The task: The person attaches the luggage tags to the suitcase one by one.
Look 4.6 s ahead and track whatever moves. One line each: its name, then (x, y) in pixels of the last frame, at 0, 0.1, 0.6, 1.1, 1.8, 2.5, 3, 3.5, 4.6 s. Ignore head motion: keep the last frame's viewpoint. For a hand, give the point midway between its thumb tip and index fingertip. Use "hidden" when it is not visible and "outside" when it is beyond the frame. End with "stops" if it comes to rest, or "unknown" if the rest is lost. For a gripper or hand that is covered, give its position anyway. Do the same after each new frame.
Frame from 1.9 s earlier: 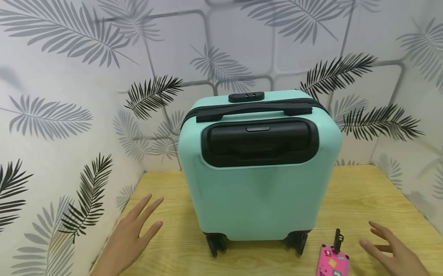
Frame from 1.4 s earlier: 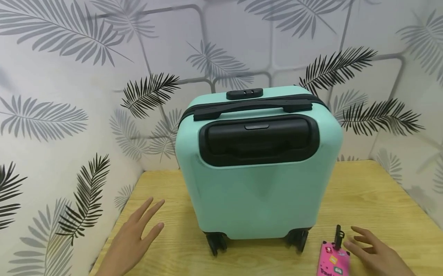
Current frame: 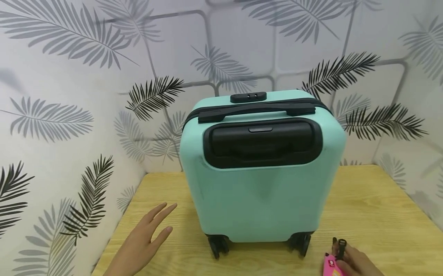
pink luggage tag with black strap: (332, 269) (332, 269) (328, 264) (331, 263) (344, 260) (355, 251) (361, 240) (364, 232) (363, 212)
left hand: (180, 209) (180, 209) (181, 207) (182, 206) (179, 204) (179, 200) (178, 193) (174, 186) (172, 173)
right hand: (325, 247) (326, 247) (326, 239) (331, 235) (336, 228) (354, 213) (361, 204) (363, 194) (360, 171)

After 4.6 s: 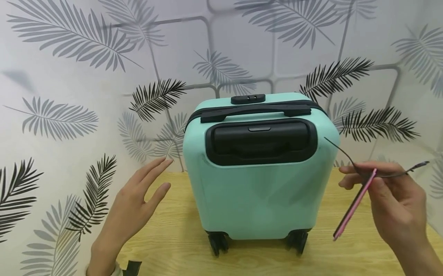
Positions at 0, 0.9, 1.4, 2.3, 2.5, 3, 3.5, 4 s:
pink luggage tag with black strap: (354, 205) (344, 192) (335, 185) (318, 168) (317, 165) (301, 154) (293, 150) (279, 146)
left hand: (175, 171) (184, 140) (196, 123) (228, 106) (232, 104) (237, 104) (244, 103) (252, 108)
right hand: (353, 168) (343, 152) (335, 142) (315, 127) (310, 125) (301, 117) (289, 118) (278, 116)

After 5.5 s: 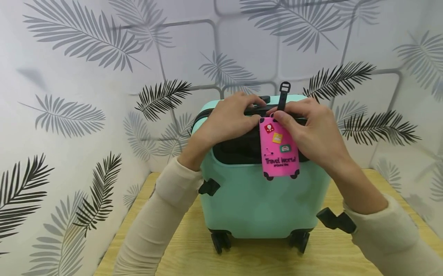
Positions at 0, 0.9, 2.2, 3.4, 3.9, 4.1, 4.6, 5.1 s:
pink luggage tag with black strap: (279, 147) (277, 149) (277, 152) (274, 150) (275, 151) (274, 151) (270, 150) (269, 146)
left hand: (260, 114) (258, 113) (257, 106) (256, 99) (255, 105) stops

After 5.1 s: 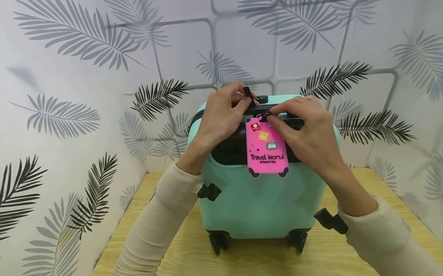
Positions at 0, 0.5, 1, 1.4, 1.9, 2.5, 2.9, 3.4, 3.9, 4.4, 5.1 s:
pink luggage tag with black strap: (267, 146) (264, 140) (266, 140) (266, 141) (267, 140) (266, 141) (265, 141) (265, 141) (267, 139) stops
left hand: (251, 102) (251, 98) (248, 100) (249, 103) (252, 104) (257, 106) stops
right hand: (267, 118) (265, 114) (264, 110) (261, 108) (260, 106) (263, 105) (264, 103) (262, 108) (263, 107) (266, 108) (260, 113)

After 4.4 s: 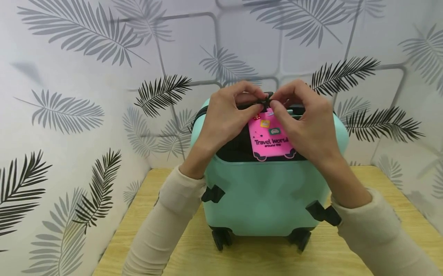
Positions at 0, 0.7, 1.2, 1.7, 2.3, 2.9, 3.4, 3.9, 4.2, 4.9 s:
right hand: (272, 104) (265, 110) (269, 110) (269, 109) (267, 106) (265, 107) (265, 106) (270, 100) (269, 99) (263, 98)

